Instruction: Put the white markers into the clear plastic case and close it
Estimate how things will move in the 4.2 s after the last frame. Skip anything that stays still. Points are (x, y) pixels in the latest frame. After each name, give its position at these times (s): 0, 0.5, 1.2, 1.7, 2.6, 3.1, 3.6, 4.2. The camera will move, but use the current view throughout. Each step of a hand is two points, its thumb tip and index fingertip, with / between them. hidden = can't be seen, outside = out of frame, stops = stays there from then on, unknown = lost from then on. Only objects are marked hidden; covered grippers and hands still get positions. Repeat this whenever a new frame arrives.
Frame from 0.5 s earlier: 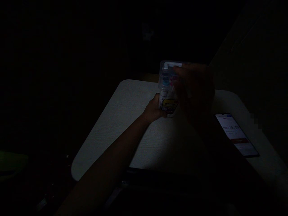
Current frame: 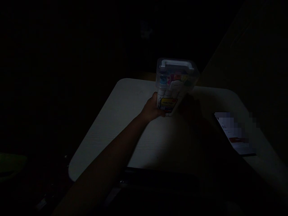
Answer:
right hand: (179, 101)/(180, 93) (181, 103)/(183, 95) (180, 102)/(183, 95) (176, 106)/(181, 97) (177, 105)/(182, 96) (180, 102)/(183, 95) (192, 86)/(197, 61) (181, 90)/(173, 75)

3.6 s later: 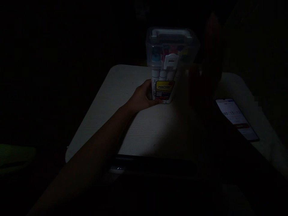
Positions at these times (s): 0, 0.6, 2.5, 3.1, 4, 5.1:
clear plastic marker case with hinged lid: (167, 71) (165, 70) (166, 81) (154, 75) (150, 82) (149, 83)
white marker with pink ends: hidden hidden (164, 80) (158, 75) hidden hidden
white marker with light blue ends: hidden hidden (156, 80) (156, 72) hidden (154, 80)
left hand: (166, 104)/(158, 84) (164, 105)/(158, 83) (164, 107)/(161, 90) (149, 91)/(140, 71) (134, 74)/(136, 74) (129, 71)/(134, 74)
right hand: (190, 63)/(197, 30) (174, 66)/(166, 48) (198, 34)/(185, 35) (179, 61)/(170, 58) (170, 83)/(170, 84) (177, 77)/(175, 84)

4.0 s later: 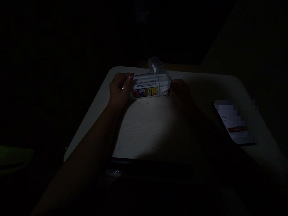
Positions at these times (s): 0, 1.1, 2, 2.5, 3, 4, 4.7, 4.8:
white marker with pink ends: hidden hidden (165, 84) (190, 86) (199, 84) (201, 87) stops
white marker with light blue ends: hidden (153, 83) (156, 86) (158, 88) (158, 88) (156, 88) (156, 88) (163, 88)
left hand: (131, 77)/(134, 77) (127, 74)/(133, 77) stops
right hand: (168, 86)/(169, 86) (176, 80)/(173, 86) (179, 84)/(178, 82) (191, 84)/(192, 84) (189, 86)/(198, 82) (169, 88)/(167, 87) (170, 93)/(166, 77) (172, 91)/(173, 76)

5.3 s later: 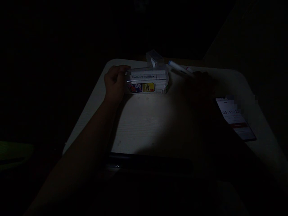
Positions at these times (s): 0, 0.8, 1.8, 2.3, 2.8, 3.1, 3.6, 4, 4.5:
white marker with light blue ends: (185, 72) (190, 80) hidden hidden (199, 81) stops
right hand: (189, 77)/(194, 78) (186, 83)/(183, 76) unknown

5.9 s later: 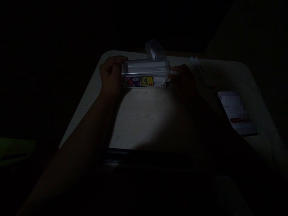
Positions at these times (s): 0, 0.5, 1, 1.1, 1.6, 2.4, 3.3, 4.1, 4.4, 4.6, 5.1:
white marker with green ends: hidden hidden hidden hidden (158, 72) (189, 69) (198, 73) stops
right hand: (169, 74)/(167, 72) (173, 77)/(165, 69) (169, 79)/(162, 69) (168, 79)/(162, 70) (169, 80)/(166, 69) (189, 76)/(188, 62) (191, 73)/(192, 61) (171, 75)/(166, 73) (172, 78)/(166, 73) (169, 81)/(161, 74) (168, 77)/(170, 73)

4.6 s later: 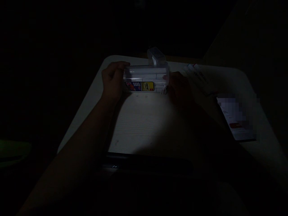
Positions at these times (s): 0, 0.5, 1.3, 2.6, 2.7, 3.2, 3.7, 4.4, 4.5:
white marker with red ends: hidden (159, 81) (186, 74) (193, 81) stops
right hand: (169, 86)/(162, 80) (169, 82)/(171, 78) (187, 80)/(186, 73) (189, 80)/(187, 72) (190, 80)/(189, 69) (167, 84)/(160, 78) (167, 87)/(161, 81) (171, 83)/(167, 83) (168, 85)/(165, 84)

